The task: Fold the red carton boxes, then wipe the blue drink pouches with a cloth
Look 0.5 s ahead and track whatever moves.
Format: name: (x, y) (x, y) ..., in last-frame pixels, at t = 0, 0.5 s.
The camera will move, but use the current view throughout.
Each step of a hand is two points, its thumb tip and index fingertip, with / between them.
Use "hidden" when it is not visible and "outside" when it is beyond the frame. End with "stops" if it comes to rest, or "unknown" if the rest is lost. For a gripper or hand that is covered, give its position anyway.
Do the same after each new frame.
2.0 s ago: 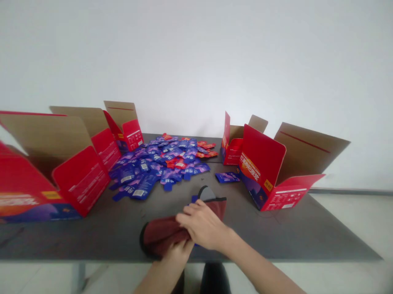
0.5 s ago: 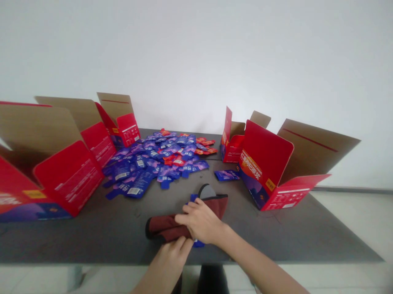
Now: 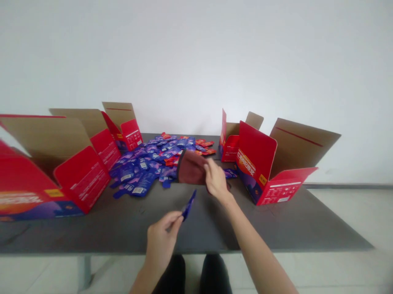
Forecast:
maroon cloth with black trim: (193, 168) (246, 160)
blue drink pouch: (189, 206) (181, 204)
left hand: (181, 216)/(183, 213) (178, 213)/(181, 195)
right hand: (206, 165)/(202, 166) (271, 164)/(263, 165)

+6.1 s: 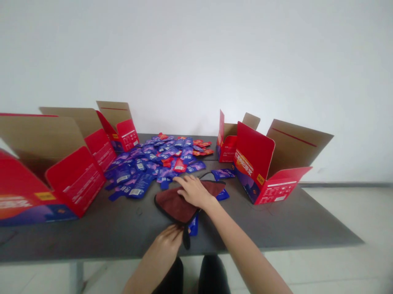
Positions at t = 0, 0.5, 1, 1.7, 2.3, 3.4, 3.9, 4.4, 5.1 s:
maroon cloth with black trim: (184, 202) (189, 191) (192, 195) (191, 207) (190, 210) (193, 181) (195, 193) (185, 213) (186, 206)
blue drink pouch: (193, 225) (188, 218) (190, 220) (193, 225) (189, 201) (189, 212) (192, 218) (192, 220) (192, 223)
left hand: (174, 239)/(188, 232) (173, 234)/(186, 225) (175, 235)/(186, 229) (176, 235)/(185, 232) (175, 236)/(183, 237) (178, 232)/(188, 229) (178, 234)/(187, 231) unknown
right hand: (178, 192)/(175, 183) (179, 195)/(178, 194) (181, 202)/(178, 200) (180, 210)/(176, 206) (183, 220)/(179, 218) (184, 180)/(180, 178) (182, 200)/(175, 198) (181, 222)/(173, 220) (182, 211)/(175, 210)

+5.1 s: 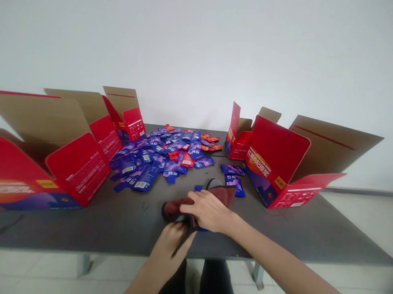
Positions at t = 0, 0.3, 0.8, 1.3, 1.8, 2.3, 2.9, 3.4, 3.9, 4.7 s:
maroon cloth with black trim: (195, 207) (203, 189) (228, 148) (223, 158) (205, 210) (207, 184) (208, 185) (202, 198) (232, 165) (336, 235)
blue drink pouch: (200, 224) (198, 217) (187, 202) (190, 202) (203, 229) (199, 219) (200, 219) (202, 227) (186, 212) (208, 219)
left hand: (186, 237)/(195, 234) (187, 234)/(197, 228) (184, 216)/(182, 211) (202, 220)/(196, 207) (192, 243)/(203, 234) (184, 240)/(200, 230) (187, 239)/(202, 229) (186, 241)/(201, 229) (175, 228)/(174, 219) (188, 246)/(215, 227)
right hand: (191, 211)/(184, 210) (192, 194)/(185, 191) (243, 150)/(235, 144) (240, 162)/(229, 154) (202, 213)/(194, 210) (196, 185)/(191, 182) (197, 189)/(191, 186) (192, 208)/(186, 204) (241, 167)/(235, 161) (346, 250)/(351, 241)

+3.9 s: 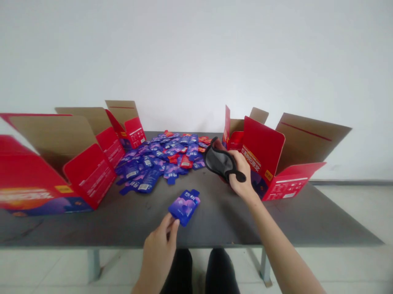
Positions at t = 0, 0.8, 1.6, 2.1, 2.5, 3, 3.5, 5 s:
maroon cloth with black trim: (221, 162) (304, 210) hidden hidden hidden (307, 217) (316, 218) (330, 210)
blue drink pouch: (232, 179) (232, 179) (230, 183) (229, 185) (224, 193) (227, 190) (233, 186) (235, 180)
blue drink pouch: (184, 207) (204, 210) (236, 173) (229, 177) (219, 193) (222, 191) (227, 187) (222, 183)
left hand: (175, 220)/(174, 214) (187, 234)/(209, 216) (252, 182)/(242, 169) (237, 175)/(234, 168) (231, 180)/(227, 174) (230, 176)/(225, 171) (235, 171)/(227, 164) (229, 174)/(226, 166)
right hand: (229, 162)/(224, 158) (310, 221)/(314, 213) unknown

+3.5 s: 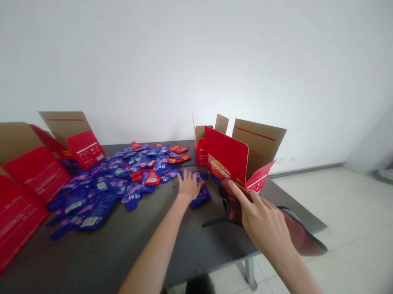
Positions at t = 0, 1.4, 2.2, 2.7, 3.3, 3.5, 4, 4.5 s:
maroon cloth with black trim: (270, 222) (283, 208) hidden hidden hidden hidden (253, 266) (218, 225)
blue drink pouch: (195, 200) (192, 196) (187, 188) stops
blue drink pouch: hidden hidden hidden hidden (148, 180) (162, 209) (151, 216) (172, 223)
left hand: (203, 180)/(196, 173) (200, 183)/(197, 175) (170, 172)/(167, 172) (167, 169)/(163, 165) (151, 186)/(164, 178) (135, 223)/(159, 207) (179, 208)/(172, 208) (155, 243)/(164, 225)
right hand: (247, 204)/(234, 183) (264, 178)/(268, 165) unknown

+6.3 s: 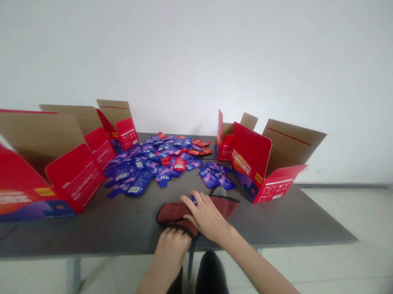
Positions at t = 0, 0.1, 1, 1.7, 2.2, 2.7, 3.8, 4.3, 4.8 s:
maroon cloth with black trim: (192, 216) (191, 217) (189, 214) (192, 212) (191, 192) (194, 186) (189, 210) (184, 201) (193, 183)
blue drink pouch: (195, 201) (193, 199) (191, 204) (192, 202) (195, 219) (194, 215) (198, 227) (199, 224) (194, 215)
left hand: (180, 240)/(189, 239) (181, 239)/(187, 242) (183, 238)/(191, 237) (183, 237)/(191, 237) (185, 236)/(192, 233) (186, 234)/(194, 230) (185, 236)/(192, 235) (183, 234)/(193, 228) (187, 233)/(193, 230)
right hand: (186, 217)/(183, 202) (188, 221)/(188, 204) (187, 219)/(188, 221) (189, 217)/(185, 218) (187, 191)/(184, 190) (186, 187)/(181, 185) (187, 214)/(183, 213) (186, 197)/(180, 198) (185, 183)/(181, 181)

